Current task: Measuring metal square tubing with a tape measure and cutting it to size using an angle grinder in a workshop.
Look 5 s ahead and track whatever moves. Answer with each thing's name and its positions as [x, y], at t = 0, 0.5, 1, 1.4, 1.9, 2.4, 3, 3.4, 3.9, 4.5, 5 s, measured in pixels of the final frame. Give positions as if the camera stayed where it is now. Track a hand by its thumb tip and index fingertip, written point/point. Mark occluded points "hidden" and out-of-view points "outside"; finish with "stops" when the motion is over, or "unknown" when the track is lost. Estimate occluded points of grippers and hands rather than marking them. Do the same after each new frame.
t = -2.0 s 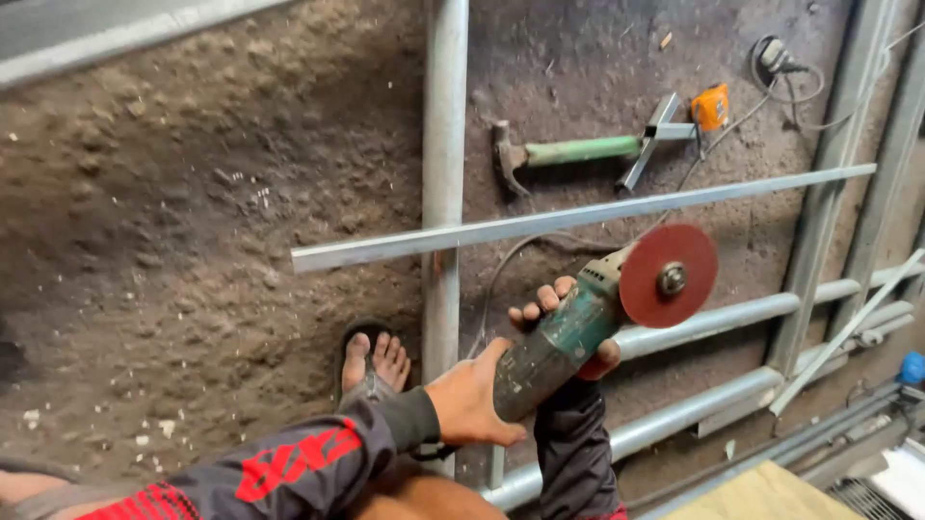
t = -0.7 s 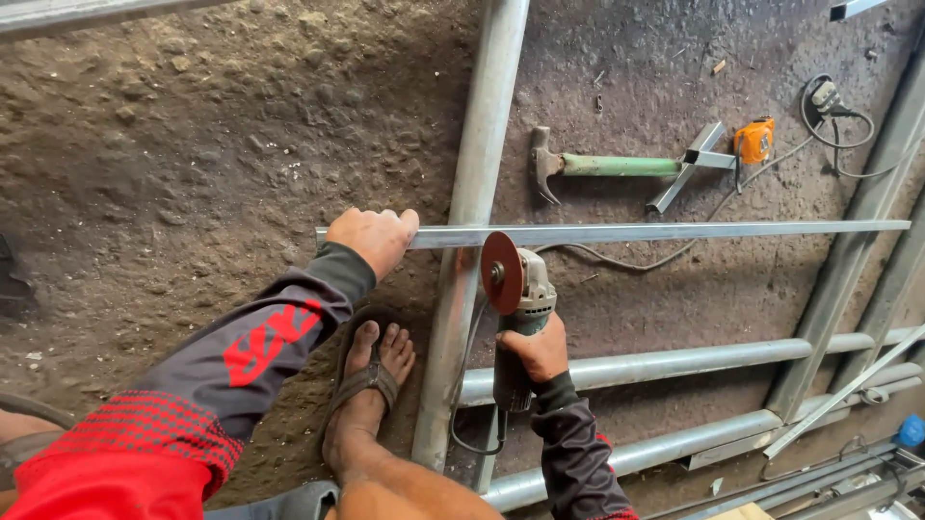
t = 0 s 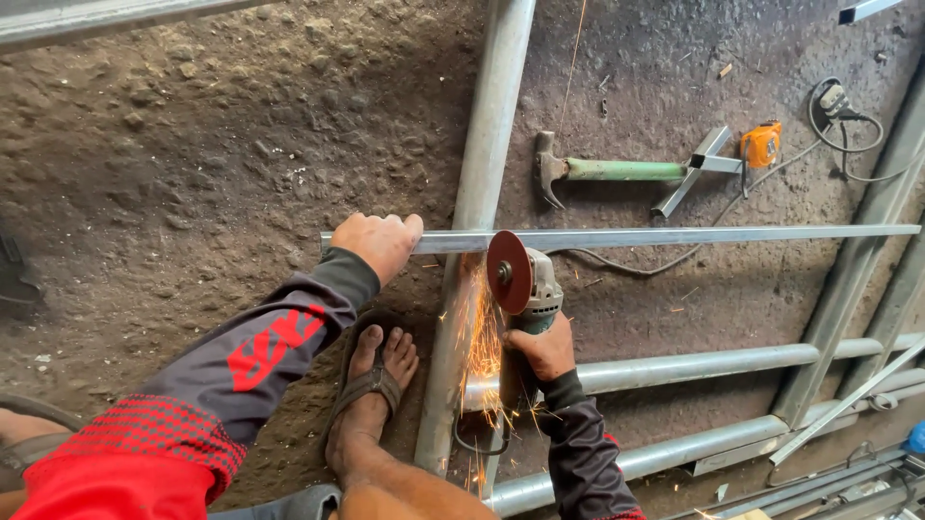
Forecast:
angle grinder with red disc: [526, 311] [529, 301] [529, 291] [529, 298] [526, 302] [525, 300] [532, 327] [522, 309] [527, 294] [528, 283] [532, 275]
long square metal tube: [619, 237] [625, 241] [633, 245] [631, 244] [632, 242] [634, 242] [638, 240] [635, 244] [638, 244] stops
left hand: [400, 237]/[402, 229] [400, 238]/[402, 231] [402, 239]/[403, 232] [401, 241]/[404, 232] [401, 240]/[403, 231] [401, 238]/[403, 230] [404, 237]/[407, 209] stops
right hand: [501, 335]/[521, 316] [500, 332]/[522, 316] [501, 321]/[520, 305] [502, 328]/[521, 312] [499, 327]/[518, 311] [499, 323]/[517, 305] [501, 348]/[524, 330] [496, 333]/[516, 315] [492, 323]/[513, 307] [499, 308]/[520, 292] [505, 299]/[523, 287]

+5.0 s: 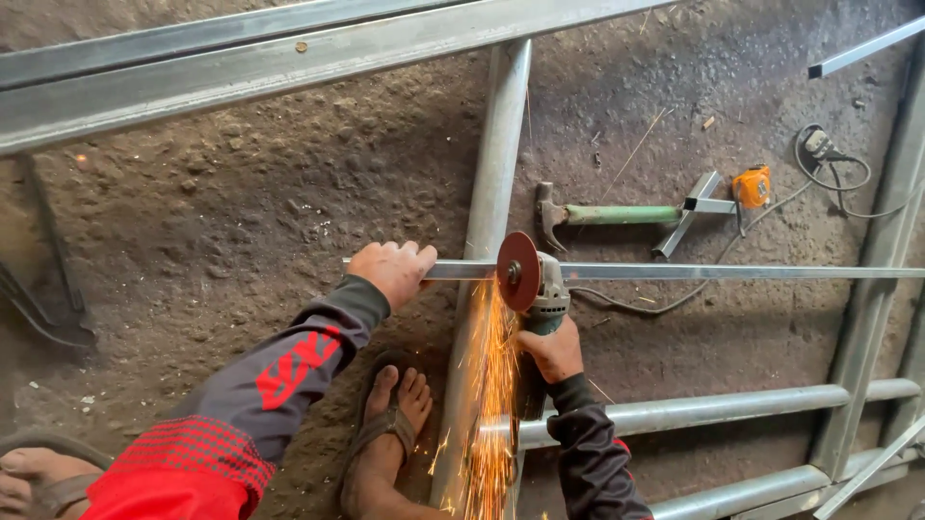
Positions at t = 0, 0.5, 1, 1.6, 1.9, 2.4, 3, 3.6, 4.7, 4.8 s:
angle grinder with red disc: [536, 309] [531, 318] [529, 323] [539, 337] [530, 346] [529, 340] [531, 328] [529, 327] [526, 334] [527, 344]
left hand: [424, 281]/[419, 258] [423, 279]/[419, 259] [422, 281]/[417, 260] [415, 293]/[428, 263] [419, 291]/[420, 265] [419, 294]/[420, 267] [420, 293]/[419, 269] [422, 292]/[419, 268] [422, 294]/[419, 272] [454, 302]/[416, 279]
right hand: [512, 333]/[529, 321] [513, 350]/[529, 339] [506, 347]/[526, 336] [511, 360]/[533, 343] [504, 369]/[525, 352] [504, 364]/[525, 348] [505, 352]/[523, 338] [507, 353]/[525, 339] [499, 361]/[520, 345] [501, 365]/[521, 350]

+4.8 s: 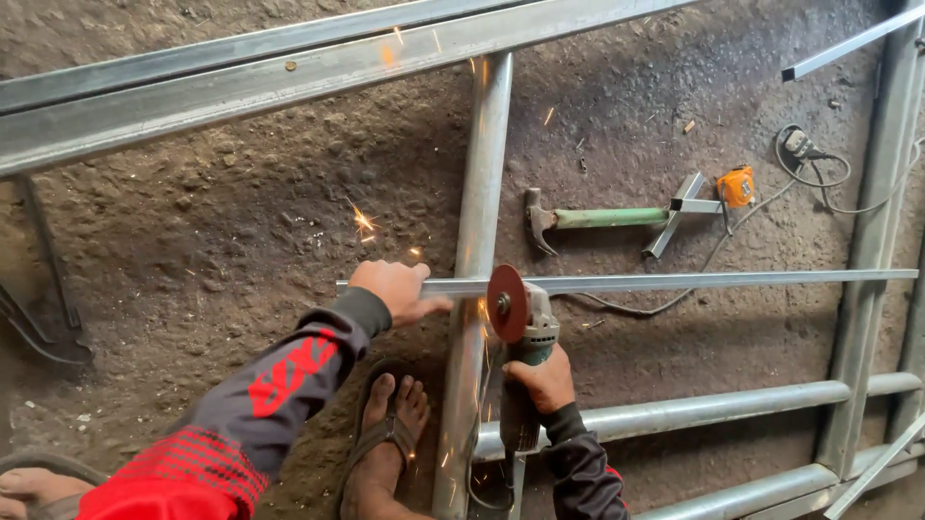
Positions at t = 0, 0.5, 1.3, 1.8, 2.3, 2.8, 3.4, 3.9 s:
angle grinder with red disc: [525, 344] [527, 358] [525, 341] [527, 337] [527, 341] [526, 342] [551, 392] [586, 404]
long square metal tube: [627, 282] [625, 286] [625, 285] [626, 286] [627, 285] [625, 286] [710, 289] [710, 289]
short square metal tube piece: hidden hidden hidden hidden hidden hidden [348, 196] [385, 190]
left hand: [449, 304]/[412, 282] [417, 305]/[421, 278] [422, 307]/[422, 279] [424, 308]/[421, 282] [428, 306]/[420, 284] [426, 307]/[420, 284] [353, 196]/[352, 175] [527, 455]/[509, 421]
right hand: [499, 365]/[519, 349] [500, 378]/[520, 363] [500, 366]/[520, 354] [500, 360]/[522, 351] [504, 368]/[524, 359] [503, 370]/[519, 356] [539, 411]/[539, 403] [594, 401]/[579, 384]

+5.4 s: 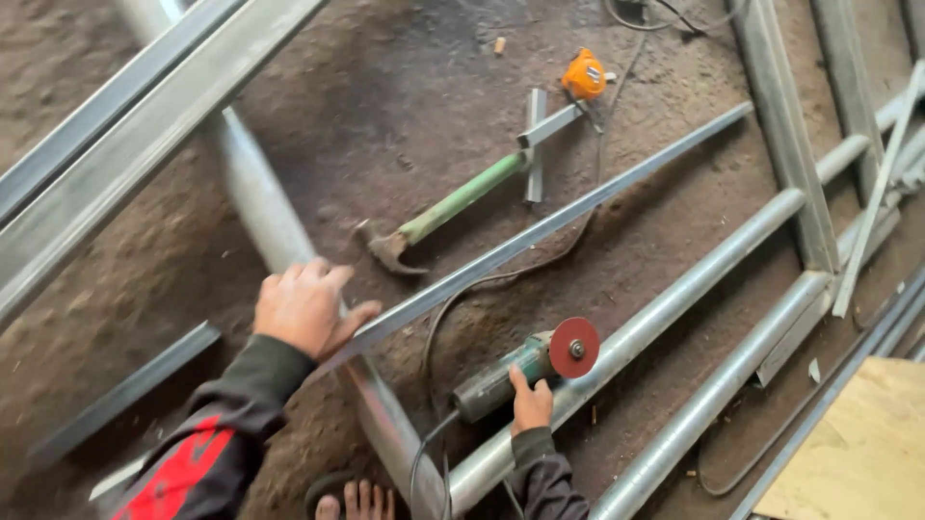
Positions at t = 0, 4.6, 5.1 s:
angle grinder with red disc: [523, 368] [492, 373] [492, 373]
long square metal tube: [535, 234] [657, 378] [657, 378]
left hand: [373, 308]/[342, 275] [66, 222]/[65, 252] unknown

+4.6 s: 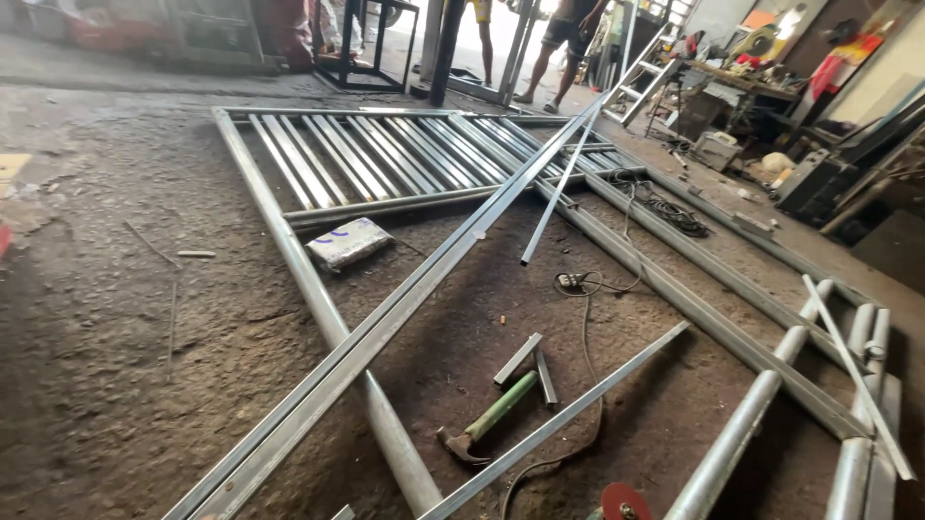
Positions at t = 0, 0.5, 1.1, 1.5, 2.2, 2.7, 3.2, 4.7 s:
long square metal tube: [556, 423] [556, 423] [556, 423] [447, 499] [465, 477] [472, 443] [439, 447] [435, 461]
orange tape measure: hidden hidden outside outside outside [484, 507] [455, 499] [434, 505]

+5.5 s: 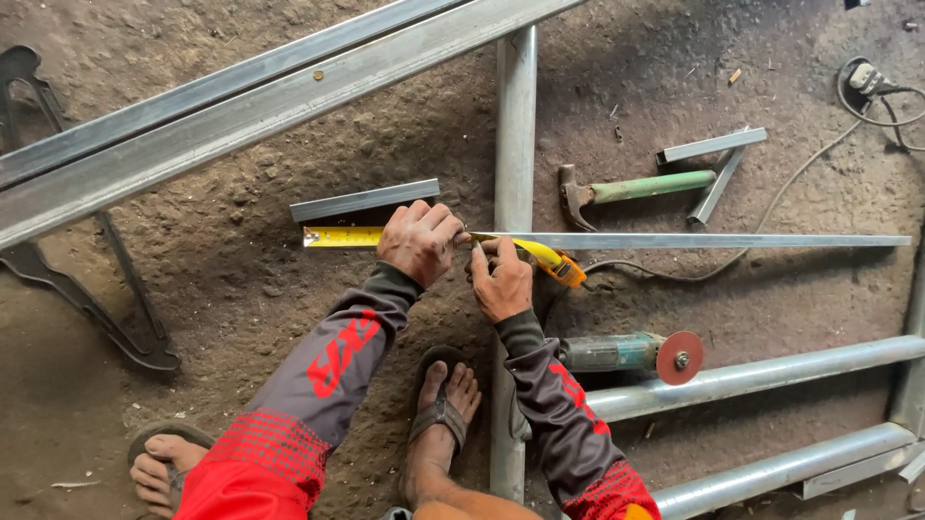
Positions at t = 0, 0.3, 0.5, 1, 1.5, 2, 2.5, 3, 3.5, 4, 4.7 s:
angle grinder with red disc: [629, 354] [629, 354] [629, 354] [629, 354] [629, 354] [629, 354] [629, 354] [632, 350] [645, 379] [589, 390] [565, 387]
long square metal tube: [610, 240] [611, 242] [609, 238] [617, 245] [625, 257] [608, 249] [622, 268] [627, 264] [627, 264] [627, 264] [635, 280]
orange tape measure: [565, 270] [566, 272] [569, 270] [564, 272] [540, 343] [363, 418] [355, 415] [346, 413] [337, 411] [337, 411] hidden
small white chalk piece: [474, 243] [468, 295] [465, 327] [434, 331] [434, 331] [434, 331] [434, 331] [434, 331] [434, 331] [434, 331] hidden
left hand: [466, 224]/[451, 231] [467, 224]/[452, 230] [467, 226]/[452, 235] [470, 228]/[453, 232] [472, 303]/[470, 277] [388, 276]/[370, 259] [421, 305]/[407, 288] [452, 317]/[465, 266] [592, 481]/[572, 395] [498, 453]/[514, 378] [440, 298]/[437, 297]
right hand: [477, 250]/[483, 246] [473, 291]/[484, 289] [469, 329]/[475, 328] [546, 286]/[577, 254] [535, 352]/[542, 313] [393, 421]/[379, 390] [575, 373]/[598, 362] [612, 327]/[633, 363] [659, 399]/[635, 348] [587, 408]/[583, 366] [534, 404]/[553, 382]

